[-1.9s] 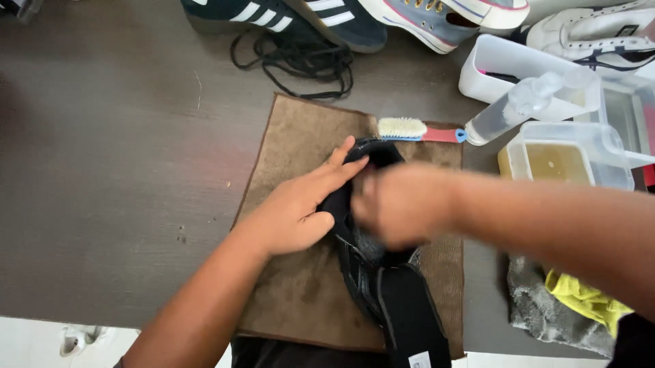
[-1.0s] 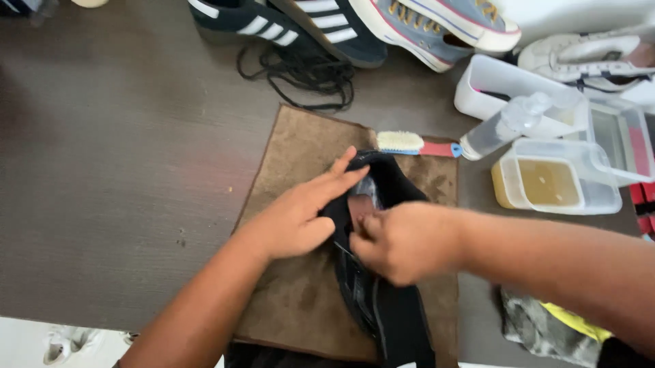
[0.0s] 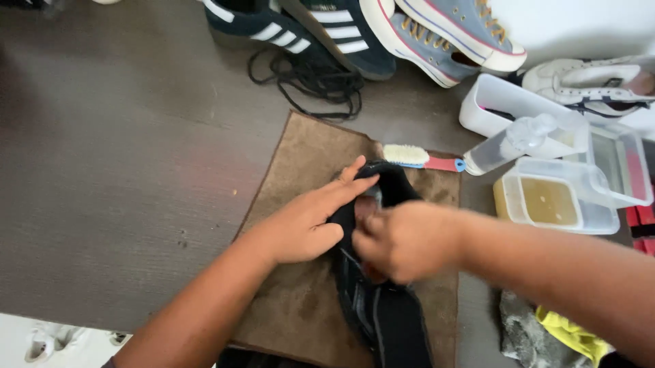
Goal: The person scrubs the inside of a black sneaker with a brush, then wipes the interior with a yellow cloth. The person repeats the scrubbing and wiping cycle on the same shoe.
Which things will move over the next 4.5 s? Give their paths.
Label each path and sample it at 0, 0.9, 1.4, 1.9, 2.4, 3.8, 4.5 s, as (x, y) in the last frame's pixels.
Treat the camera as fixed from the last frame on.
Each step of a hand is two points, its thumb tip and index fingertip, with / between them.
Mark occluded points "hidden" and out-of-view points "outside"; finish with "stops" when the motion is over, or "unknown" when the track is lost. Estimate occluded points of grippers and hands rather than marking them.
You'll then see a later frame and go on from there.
black sneaker: (374, 261) (378, 256) (378, 261) (378, 254) (381, 257) stops
brown wooden scrub brush: (368, 235) (407, 215) (373, 211) (369, 206) (374, 213) (373, 197) (373, 205)
left hand: (326, 224)/(373, 176) (340, 228)/(377, 172) stops
right hand: (367, 246)/(369, 230) (398, 240)/(433, 181) (368, 221)/(382, 208) (371, 220)/(372, 184) (373, 239)/(378, 193) (365, 216)/(380, 180) (369, 232)/(372, 182)

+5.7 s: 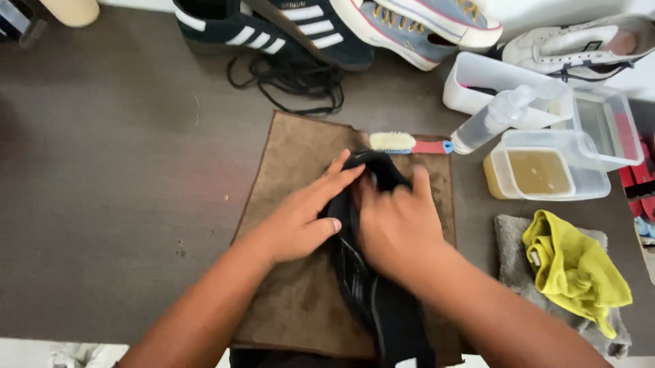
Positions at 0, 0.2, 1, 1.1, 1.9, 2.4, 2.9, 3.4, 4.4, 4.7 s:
brown wooden scrub brush: (362, 196) (360, 190) (362, 202) (361, 204) (362, 198) (367, 189) (368, 215) (366, 192) (364, 209) (366, 209)
right hand: (370, 223)/(367, 191) (369, 214)/(371, 192) (377, 227)/(364, 184) (381, 230)/(367, 194) (372, 226)/(366, 206) (370, 220)/(370, 202) (369, 242)/(370, 221) (371, 218)/(372, 200) (378, 238)/(372, 210) (381, 237)/(369, 200)

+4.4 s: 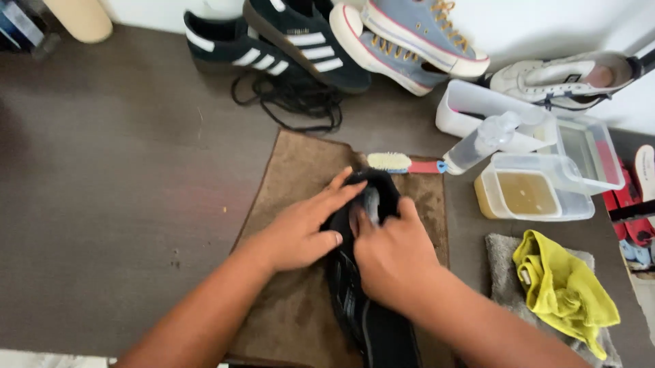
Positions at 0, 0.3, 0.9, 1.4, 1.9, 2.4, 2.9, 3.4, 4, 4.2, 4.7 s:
black sneaker: (365, 270) (368, 268) (370, 264) (374, 269) (374, 262) (378, 264) (383, 263) (352, 245) (360, 247) (370, 251) (370, 252)
brown wooden scrub brush: (360, 223) (362, 223) (364, 198) (367, 208) (451, 208) (417, 209) (425, 209) stops
yellow cloth: (563, 288) (563, 288) (563, 288) (563, 288) (563, 288) (563, 288) (563, 288) (553, 282) (638, 311) (590, 302) (565, 292)
left hand: (337, 238)/(361, 185) (337, 237)/(360, 184) (335, 242)/(359, 185) (335, 241)/(361, 184) (337, 237)/(360, 184) (341, 235)/(365, 182) (355, 237)/(363, 187) (324, 226)/(332, 178) (337, 226)/(342, 177) (349, 229)/(348, 179) (339, 232)/(349, 184)
right hand: (373, 253)/(368, 225) (376, 251)/(365, 215) (364, 227)/(365, 228) (370, 225)/(375, 218) (466, 217)/(447, 206) (432, 221)/(434, 214) (512, 269)/(526, 247) (595, 300)/(612, 287) outside outside (630, 295)/(637, 309)

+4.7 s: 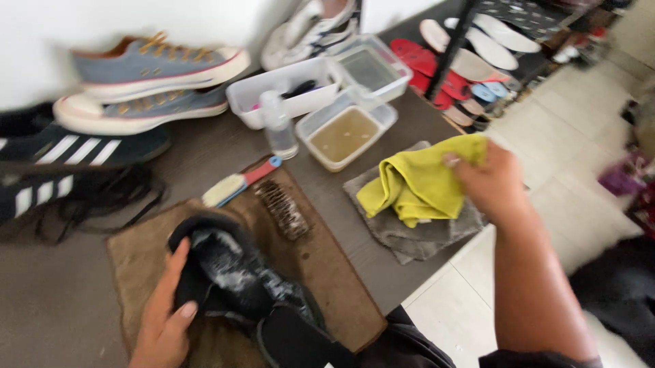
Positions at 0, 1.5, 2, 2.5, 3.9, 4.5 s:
black sneaker: (244, 286) (261, 302) (254, 308) (249, 301) (241, 296) (243, 290)
yellow cloth: (422, 184) (187, 243) (199, 248) (206, 239) (205, 255) (217, 262)
left hand: (193, 300)/(183, 247) (204, 291)/(197, 246) (190, 299)/(183, 248) (193, 301)/(180, 245) (192, 302)/(179, 247) (188, 294)/(174, 246)
right hand: (451, 157)/(463, 163) (230, 281)/(210, 260) (222, 295)/(232, 276) (224, 276)/(202, 253) (228, 271)/(205, 247) (254, 280)/(237, 270)

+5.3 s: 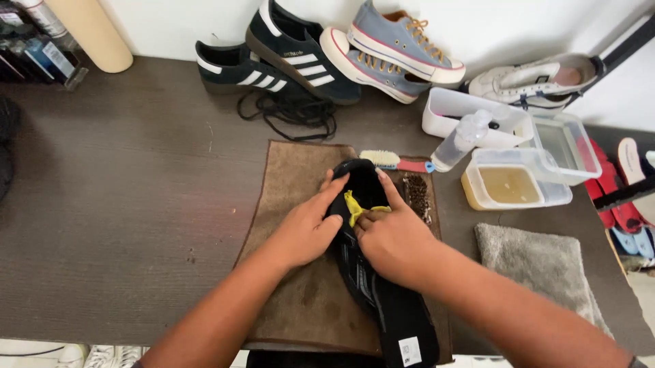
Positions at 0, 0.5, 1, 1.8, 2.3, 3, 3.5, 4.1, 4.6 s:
black sneaker: (372, 245) (376, 241) (375, 242) (372, 241) (374, 246) (381, 240) (377, 232) (376, 229) (379, 226)
yellow cloth: (357, 211) (353, 192) (349, 191) (348, 196) (358, 219) (471, 203) (588, 270) (538, 267) (543, 266)
left hand: (337, 215)/(345, 174) (337, 216)/(343, 176) (337, 217)/(345, 177) (334, 219)/(345, 177) (336, 210)/(345, 171) (346, 214)/(352, 177) (342, 215)/(347, 181) (341, 211)/(344, 178) (338, 218)/(354, 192)
right hand: (373, 232)/(362, 222) (361, 212)/(356, 187) (361, 210)/(354, 188) (356, 208)/(351, 192) (373, 240)/(375, 240) (501, 167)/(493, 151) (640, 240)/(628, 228) (543, 255)/(575, 235) (536, 263)/(553, 246)

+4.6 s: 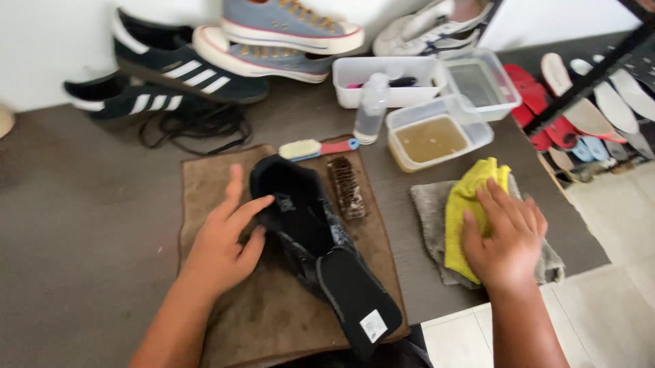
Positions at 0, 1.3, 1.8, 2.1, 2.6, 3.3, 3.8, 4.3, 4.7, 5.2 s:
black sneaker: (305, 225) (309, 232) (318, 228) (310, 230) (309, 225) (313, 229) (312, 228) (310, 222) (285, 204) (281, 249)
left hand: (260, 230)/(269, 199) (270, 238)/(275, 209) (272, 229)/(273, 224) (272, 238)/(272, 230) (275, 235)/(279, 229) (281, 233)/(286, 228) (259, 227)/(267, 200) (251, 214)/(258, 159) (206, 199)/(248, 170) (224, 192)/(265, 186)
right hand: (468, 215)/(479, 194) (308, 238)/(314, 208) (317, 218)/(337, 193) (306, 217)/(321, 194) (310, 221)/(313, 198) (314, 224)/(317, 214) (319, 234)/(314, 214) (337, 292)/(348, 216) (313, 302)/(352, 220) (397, 213)/(406, 190)

